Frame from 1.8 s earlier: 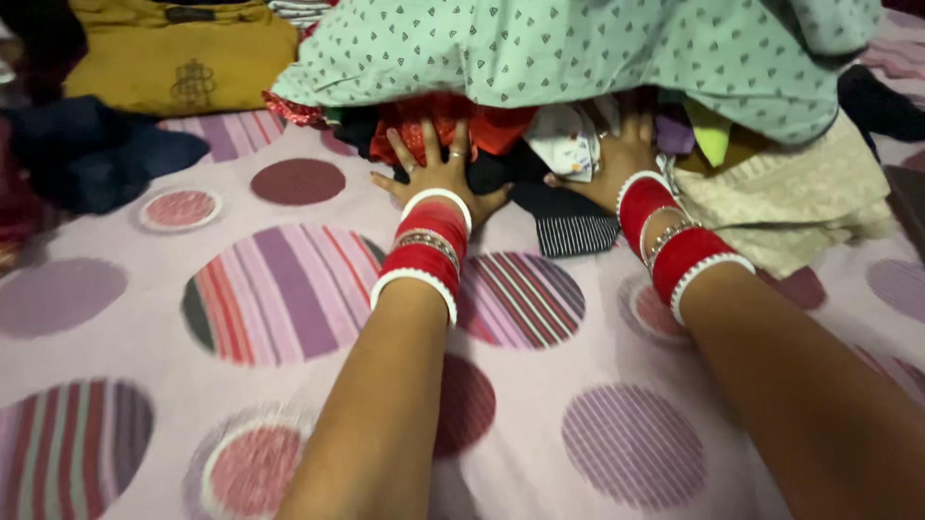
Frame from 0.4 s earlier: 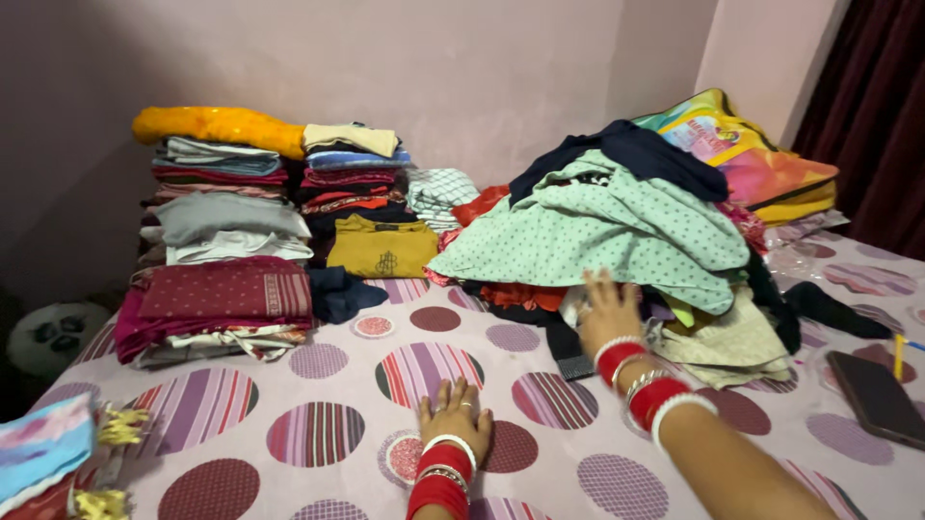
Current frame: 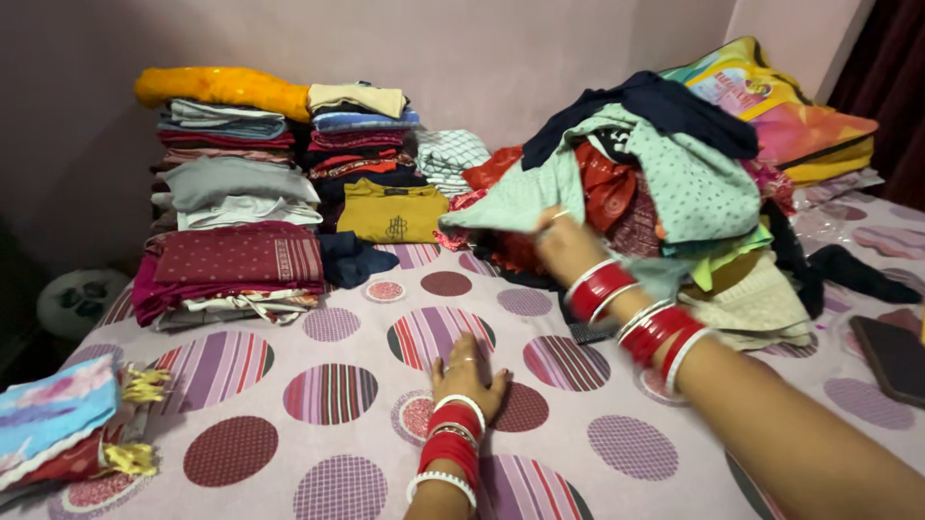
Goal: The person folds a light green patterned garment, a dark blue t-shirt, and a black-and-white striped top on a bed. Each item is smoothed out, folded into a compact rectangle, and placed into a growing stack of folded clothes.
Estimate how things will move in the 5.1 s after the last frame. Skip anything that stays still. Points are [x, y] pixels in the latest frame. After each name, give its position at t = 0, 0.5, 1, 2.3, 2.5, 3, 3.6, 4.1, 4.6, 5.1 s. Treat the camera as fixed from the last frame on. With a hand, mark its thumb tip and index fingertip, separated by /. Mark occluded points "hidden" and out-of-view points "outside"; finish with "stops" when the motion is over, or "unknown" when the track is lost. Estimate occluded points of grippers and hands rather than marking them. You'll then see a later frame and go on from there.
light green patterned pants: [607, 181] [585, 266] [600, 223] [387, 285] [377, 410] [413, 491] [400, 434] [387, 414] [392, 443] [395, 444]
dark blue t-shirt: [650, 108] [650, 108] [650, 108] [650, 108] [650, 108] [650, 108] [458, 283] [473, 270] [499, 280] [499, 280]
left hand: [503, 375]/[469, 335] [495, 303]/[464, 259] [250, 240]/[254, 224] [122, 357]/[131, 307] outside/[142, 472] [335, 488]/[324, 443] [413, 384]/[360, 350] [415, 381]/[364, 351] stops
right hand: [554, 234]/[543, 231] [495, 331]/[490, 323] [629, 154]/[596, 86] [603, 262]/[587, 254] [662, 409]/[590, 394] [608, 408]/[598, 388] [476, 322]/[464, 292] [514, 283]/[497, 255] [534, 377]/[522, 358] [533, 380]/[542, 371]

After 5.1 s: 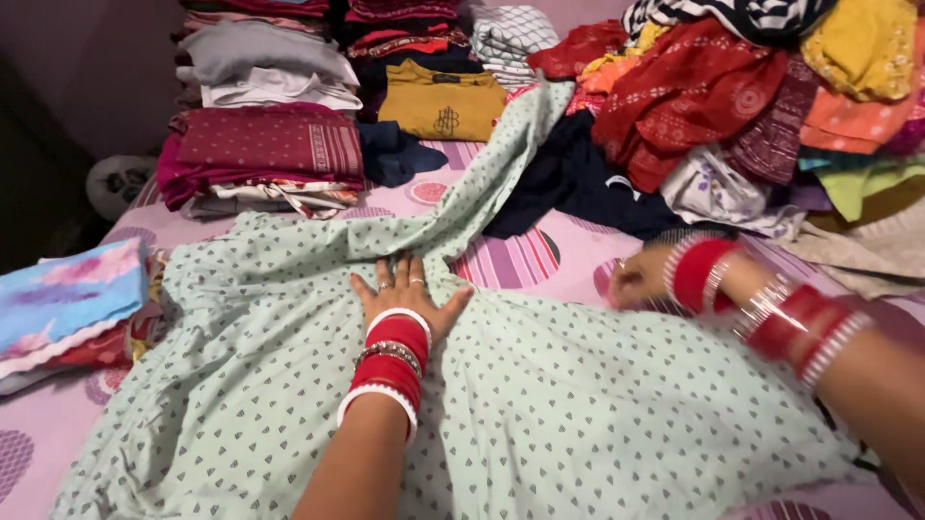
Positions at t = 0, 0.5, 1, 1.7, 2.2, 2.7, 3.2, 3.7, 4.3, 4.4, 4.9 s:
light green patterned pants: [448, 361] [447, 363] [434, 371] [435, 389] [434, 396] [466, 390] [441, 375] [439, 379] [424, 362] [444, 381] [450, 381]
left hand: [468, 289]/[410, 252] [444, 272]/[412, 251] [446, 320]/[410, 281] [176, 368]/[135, 353] [107, 356]/[94, 349] [459, 287]/[453, 269] [410, 271]/[415, 256] [406, 261]/[410, 254] [592, 453]/[567, 368] [476, 379]/[442, 318] [384, 343]/[382, 303]
right hand: [612, 305]/[622, 296] [722, 266]/[725, 249] [741, 337]/[763, 282] [668, 343]/[654, 317] [620, 340]/[626, 329] [647, 329]/[648, 325] [710, 277]/[718, 264] [718, 291]/[730, 289] [716, 294]/[739, 293] [728, 297]/[748, 297] [387, 414]/[388, 341]

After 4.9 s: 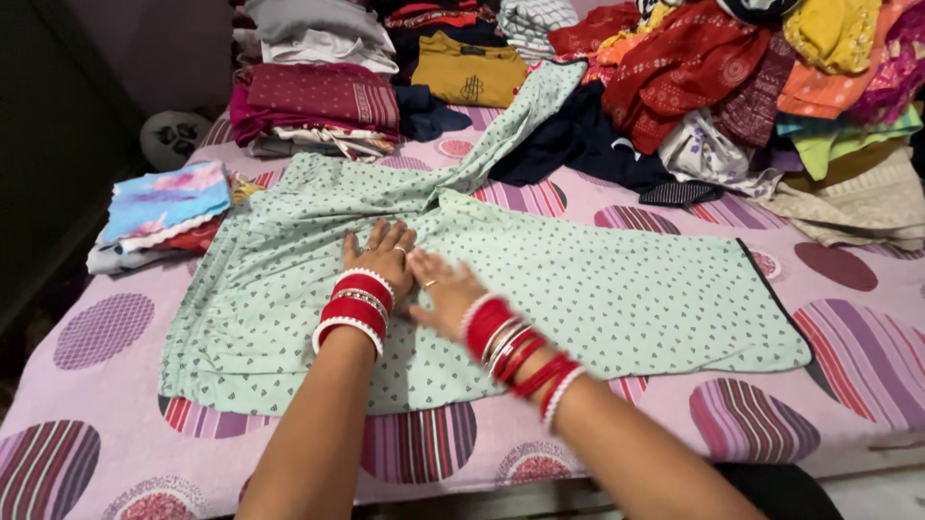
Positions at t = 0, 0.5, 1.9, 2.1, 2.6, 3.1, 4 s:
light green patterned pants: [462, 289] [451, 290] [454, 297] [470, 304] [482, 312] [470, 308] [470, 311]
left hand: [413, 257]/[411, 230] [412, 254]/[408, 232] [364, 245]/[347, 207] [430, 298]/[417, 251] [306, 261]/[293, 234] [324, 249]/[293, 225] [421, 269]/[405, 240]
right hand: [412, 313]/[415, 258] [706, 268]/[742, 243] [474, 266]/[473, 227] [459, 281]/[441, 255] [388, 266]/[414, 223] [557, 265]/[573, 231] [497, 279]/[497, 258]

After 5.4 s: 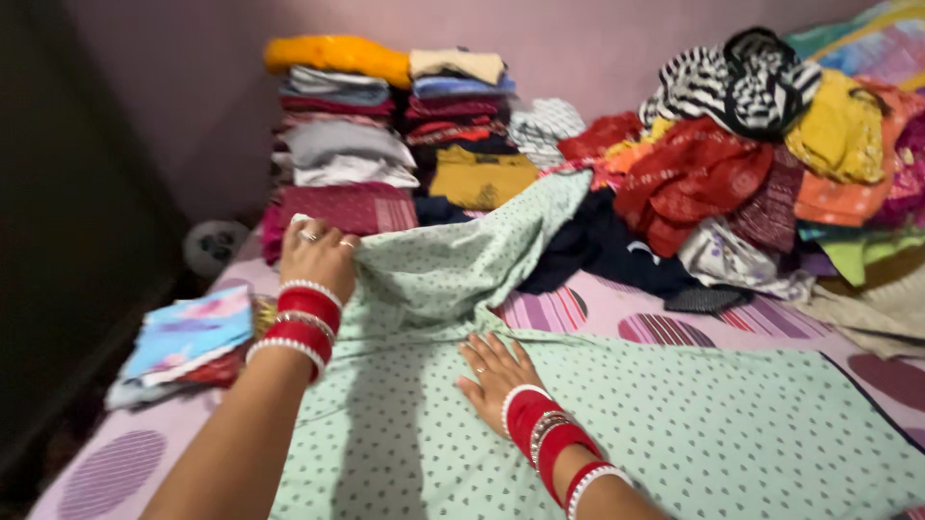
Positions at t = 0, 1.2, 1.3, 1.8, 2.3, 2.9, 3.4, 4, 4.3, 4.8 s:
light green patterned pants: [484, 390] [498, 423] [509, 412] [510, 432] [525, 459] [515, 417] [517, 438] [516, 438] [520, 445] [517, 435]
left hand: [342, 253]/[353, 243] [384, 438]/[368, 407] [385, 438]/[369, 407] [281, 421]/[304, 390] outside/[314, 483] outside [523, 454]/[500, 382] [479, 351]/[484, 331] [513, 352]/[541, 325] [514, 348]/[516, 320]
right hand: [460, 381]/[465, 343] [562, 324]/[563, 319] [616, 307]/[616, 293] [740, 319]/[742, 313] [806, 425]/[802, 419] [783, 381]/[813, 371] [851, 414]/[845, 382] [538, 435]/[522, 397] stops

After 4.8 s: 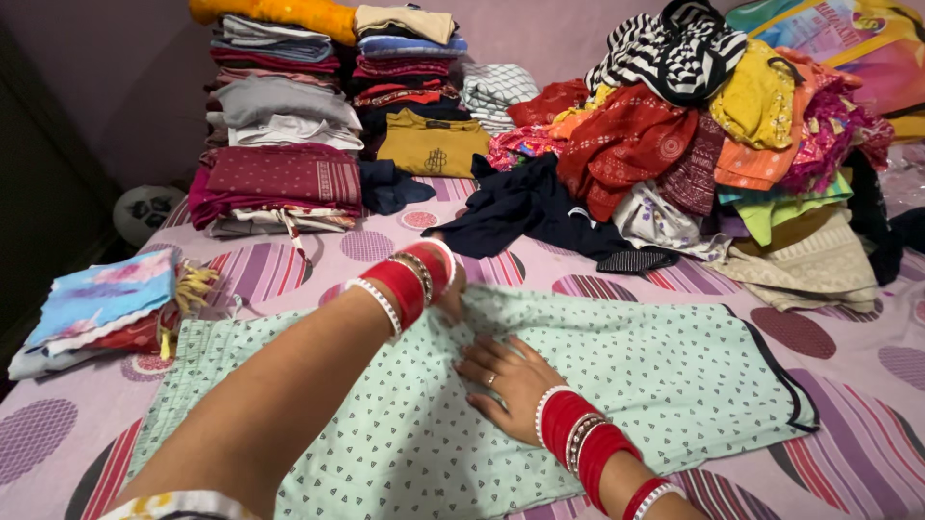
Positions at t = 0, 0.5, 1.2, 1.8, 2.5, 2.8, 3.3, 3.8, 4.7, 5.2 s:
light green patterned pants: [455, 397] [452, 392] [446, 397] [459, 397] [462, 389] [454, 385] [464, 393] [468, 389] [424, 403] [418, 377]
left hand: [455, 313]/[459, 286] [440, 289]/[459, 272] [413, 365]/[414, 327] [308, 351]/[293, 317] [308, 345]/[292, 308] [347, 342]/[310, 311] [414, 339]/[393, 307] [423, 335]/[402, 304] [444, 306]/[494, 322] [325, 327]/[321, 321]
right hand: [472, 399]/[460, 365] [472, 399]/[459, 358] [463, 390]/[459, 341] [487, 315]/[502, 284] [635, 342]/[636, 324] [547, 326]/[572, 292] [667, 336]/[673, 316] [722, 342]/[765, 318] [505, 319]/[496, 287] [545, 327]/[556, 315]

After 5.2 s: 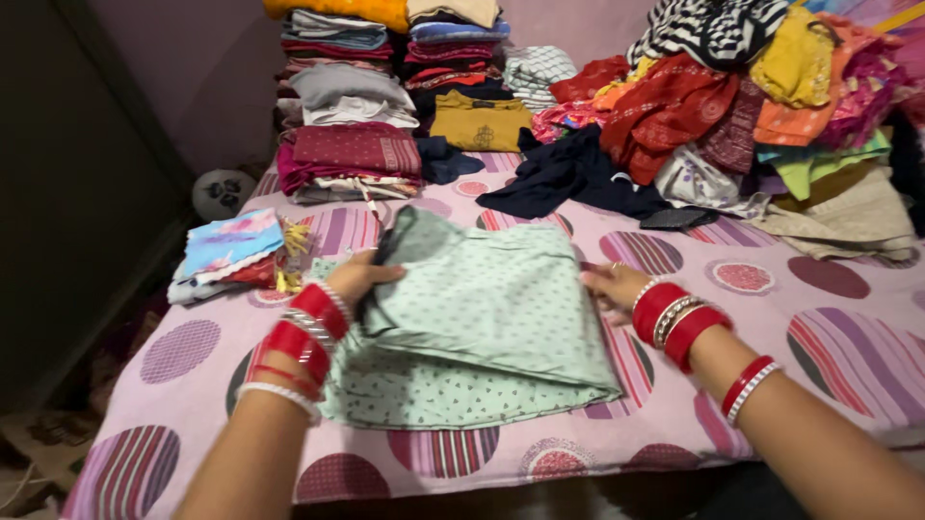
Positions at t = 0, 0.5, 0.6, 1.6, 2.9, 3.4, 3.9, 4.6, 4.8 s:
light green patterned pants: [477, 318] [440, 328] [447, 325] [520, 320] [503, 328] [522, 321] [532, 318] stops
left hand: [402, 271]/[396, 269] [341, 310]/[339, 311] [349, 312]/[344, 300] [429, 266]/[430, 243] [595, 211]/[590, 208] [480, 295]/[452, 265] [467, 290]/[455, 263] [470, 285]/[457, 261] [478, 284]/[456, 260]
right hand: [588, 276]/[597, 269] [537, 294]/[547, 278] [558, 275]/[554, 262] [560, 344]/[550, 295] [559, 352]/[556, 311] [551, 339]/[543, 302] [474, 298]/[463, 272] [577, 260]/[587, 238] [590, 266]/[606, 243]

